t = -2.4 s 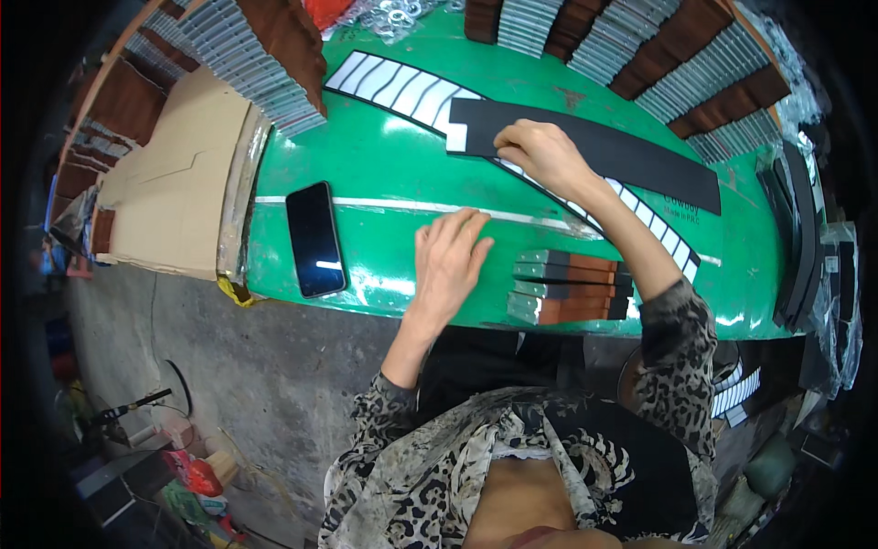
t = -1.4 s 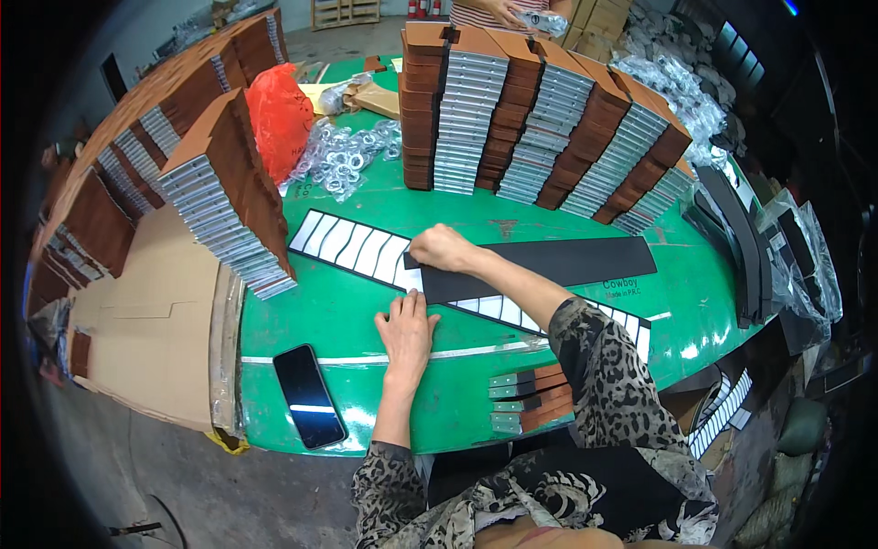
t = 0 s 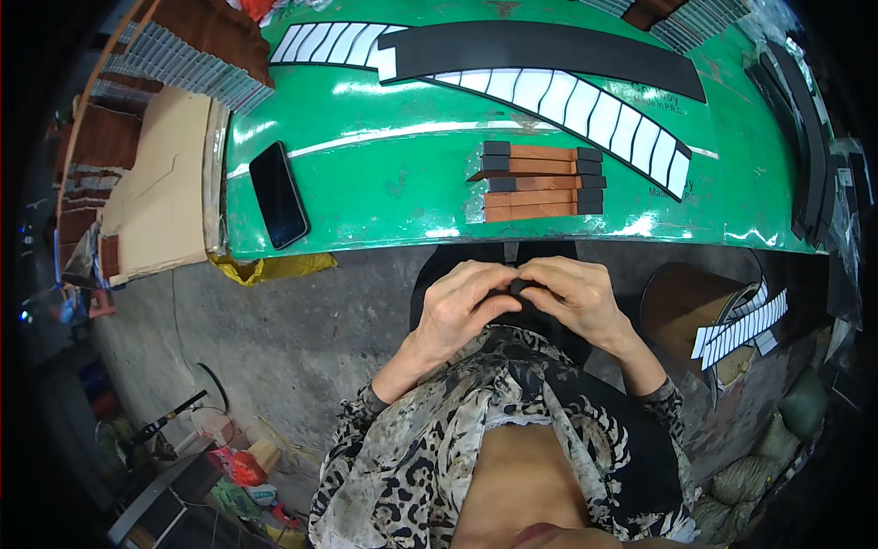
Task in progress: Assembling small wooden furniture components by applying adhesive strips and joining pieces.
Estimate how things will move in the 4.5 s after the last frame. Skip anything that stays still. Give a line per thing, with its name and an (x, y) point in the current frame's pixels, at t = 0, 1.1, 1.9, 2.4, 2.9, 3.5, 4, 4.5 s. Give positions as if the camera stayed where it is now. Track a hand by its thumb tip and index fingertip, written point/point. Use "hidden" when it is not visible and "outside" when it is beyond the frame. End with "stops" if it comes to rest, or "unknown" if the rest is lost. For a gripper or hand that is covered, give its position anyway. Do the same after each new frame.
small black foam pad: (520, 287) (509, 216) (496, 212) stops
small black foam pad: hidden hidden hidden hidden hidden hidden (371, 41) (389, 45)
left hand: (514, 304)/(510, 266) (494, 241)/(477, 209) (491, 242)/(479, 222) (488, 243)/(479, 222) (490, 241)/(479, 222) (489, 239)/(479, 220) (491, 245)/(485, 212) (422, 105)/(402, 78)
right hand: (526, 294)/(526, 270) (519, 231)/(517, 206) (518, 224)/(505, 204) (520, 224)/(504, 204) (519, 224)/(503, 203) (534, 214)/(523, 191) (455, 84)/(455, 76) (402, 54)/(402, 41)

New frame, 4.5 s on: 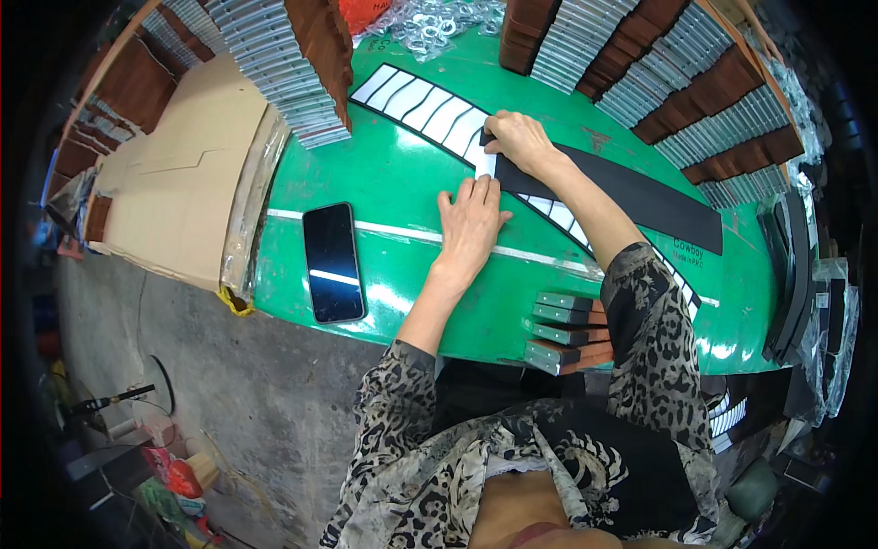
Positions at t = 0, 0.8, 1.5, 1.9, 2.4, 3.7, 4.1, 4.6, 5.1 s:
small black foam pad: (488, 139) (529, 136) (580, 383) (575, 377) (572, 375) (573, 371) (569, 369) stops
left hand: (502, 216)/(495, 183) (504, 213)/(495, 185) (540, 369)/(539, 356) (543, 371)/(541, 365) (543, 370)/(542, 367) (541, 366)/(542, 362) (541, 367)/(548, 360) stops
right hand: (491, 148)/(495, 135) (534, 125)/(526, 134) (573, 382)/(581, 364) (571, 377)/(578, 364) (572, 378)/(580, 365) (586, 375)/(597, 358) (571, 374)/(579, 360) (572, 377)/(581, 364) (567, 376)/(574, 362)

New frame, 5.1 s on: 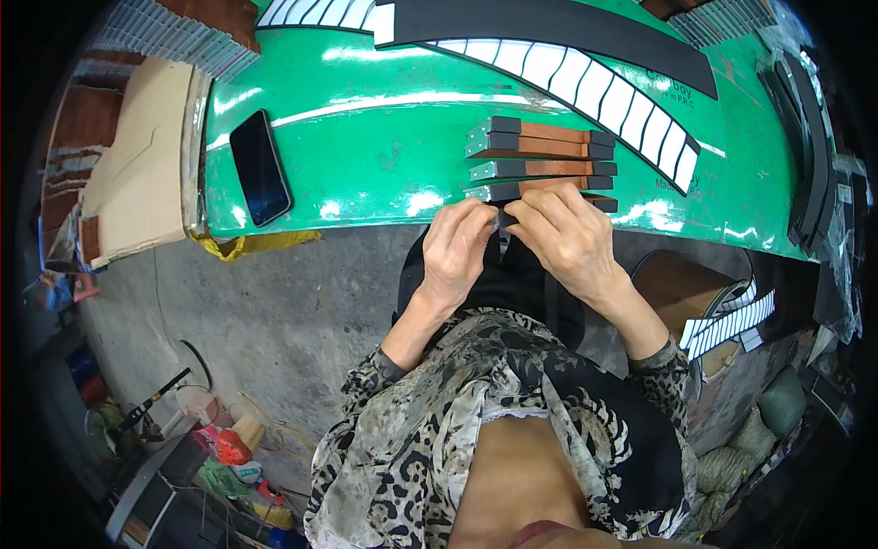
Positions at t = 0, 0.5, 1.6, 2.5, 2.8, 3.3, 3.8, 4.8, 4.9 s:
stack of brown wooden pieces with metal ends: (543, 167) (543, 167) (543, 167) (543, 167) (543, 167) (543, 167) (546, 167) (525, 156) (528, 153)
brown wooden piece with metal end: (546, 130) (546, 130) (546, 130) (546, 130) (546, 130) (546, 130) (545, 134) (526, 124) (529, 123)
small black foam pad: (506, 217) (531, 223) (524, 220) (512, 216) (510, 218) (508, 205) hidden hidden hidden
left hand: (488, 222)/(489, 208) (489, 216)/(488, 200) (490, 220)/(485, 204) (492, 221)/(487, 205) (490, 221)/(486, 207) (481, 219)/(501, 207) (481, 206)/(453, 103) (446, 155)/(449, 105) (447, 150)/(453, 104)
right hand: (519, 230)/(517, 206) (532, 226)/(539, 212) (525, 240)/(524, 210) (517, 232)/(518, 203) (514, 233)/(513, 206) (557, 223)/(564, 192) (580, 218)/(612, 124) (614, 158)/(598, 112) (610, 158)/(595, 114)

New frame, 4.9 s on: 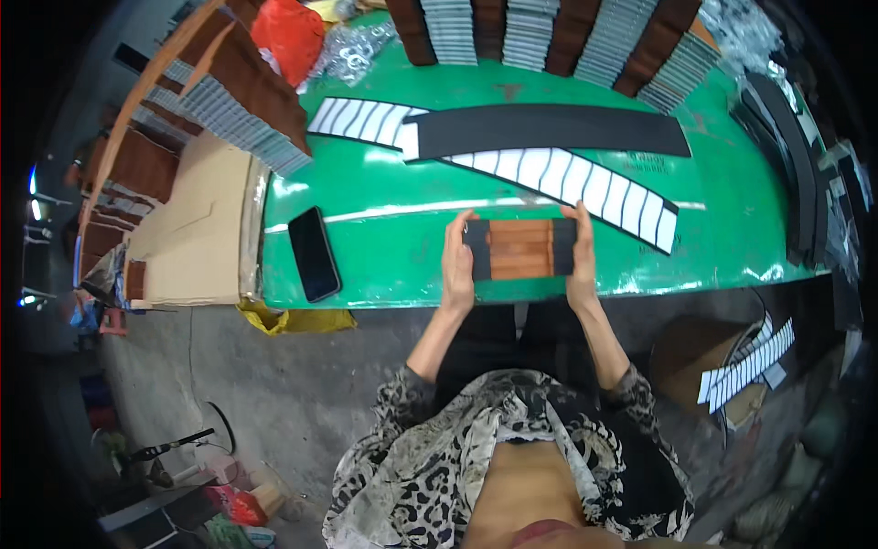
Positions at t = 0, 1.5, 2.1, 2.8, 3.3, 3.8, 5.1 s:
stack of brown wooden pieces with metal ends: (521, 248) (512, 252) (504, 256) (509, 256) (508, 254) (506, 257) (502, 259)
brown wooden piece with metal end: (521, 225) (509, 231) (494, 222) stops
small black foam pad: hidden (479, 241) (480, 240) (522, 224) (518, 241) (500, 241) (496, 247)
left hand: (460, 250)/(465, 216) (481, 288)/(460, 228) (496, 284)/(468, 244) stops
right hand: (584, 241)/(575, 208) (531, 233)/(531, 215) (493, 249)/(488, 233) (510, 238)/(520, 227) (515, 252)/(518, 235) (504, 251)/(498, 229) (500, 256)/(492, 238)

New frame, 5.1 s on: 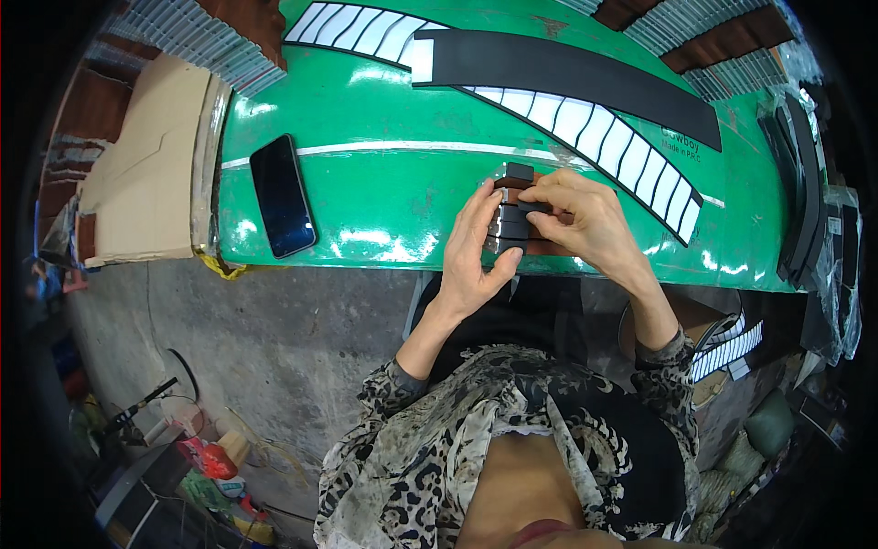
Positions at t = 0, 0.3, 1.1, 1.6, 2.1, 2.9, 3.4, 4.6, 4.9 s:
small black foam pad: (532, 207) (534, 211) (529, 195) (525, 194) stops
right hand: (535, 221)/(527, 195) (538, 227)/(530, 201) (536, 207)/(533, 184) (538, 205)/(531, 181) (539, 203)/(533, 184) (535, 202)/(530, 188) (540, 204)/(536, 184) (527, 203)/(529, 183) (529, 205)/(529, 183)

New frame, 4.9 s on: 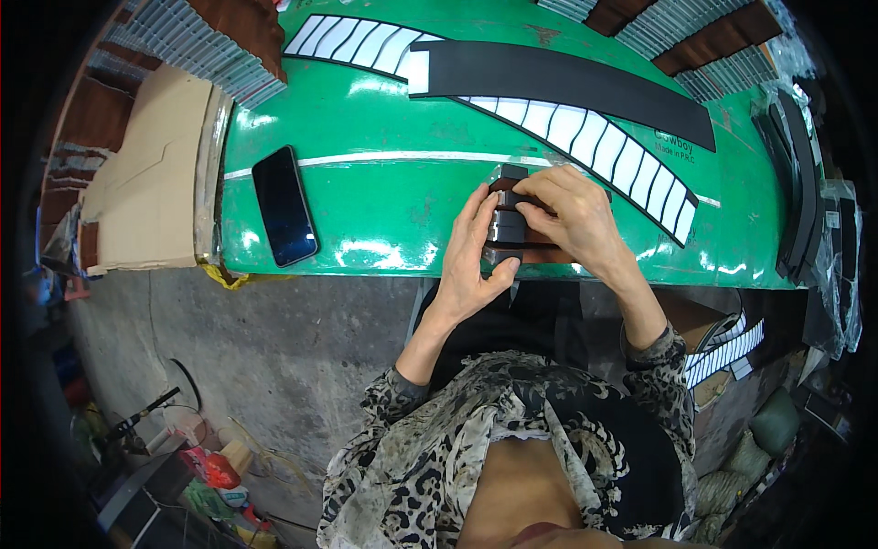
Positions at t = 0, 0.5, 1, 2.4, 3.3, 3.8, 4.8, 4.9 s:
stack of brown wooden pieces with metal ends: (527, 226) (528, 227) (526, 225) (539, 228) (513, 217) (511, 215) (527, 223) (529, 222)
brown wooden piece with metal end: (517, 173) (517, 173) (517, 173) (517, 173) (503, 165) (490, 160) (532, 172) (536, 170)
left hand: (518, 263)/(492, 193) (518, 263)/(492, 194) (516, 260)/(491, 192) (501, 263)/(489, 168) (471, 251)/(461, 181) (469, 249)/(458, 178) (480, 261)/(475, 172) (492, 261)/(456, 152)
right hand: (525, 211)/(524, 189) (528, 208)/(529, 190) (524, 209)/(525, 189) (596, 189)/(598, 170) (558, 165)/(563, 158) (544, 158)/(548, 144) (591, 198)/(583, 170) (624, 207)/(600, 178)

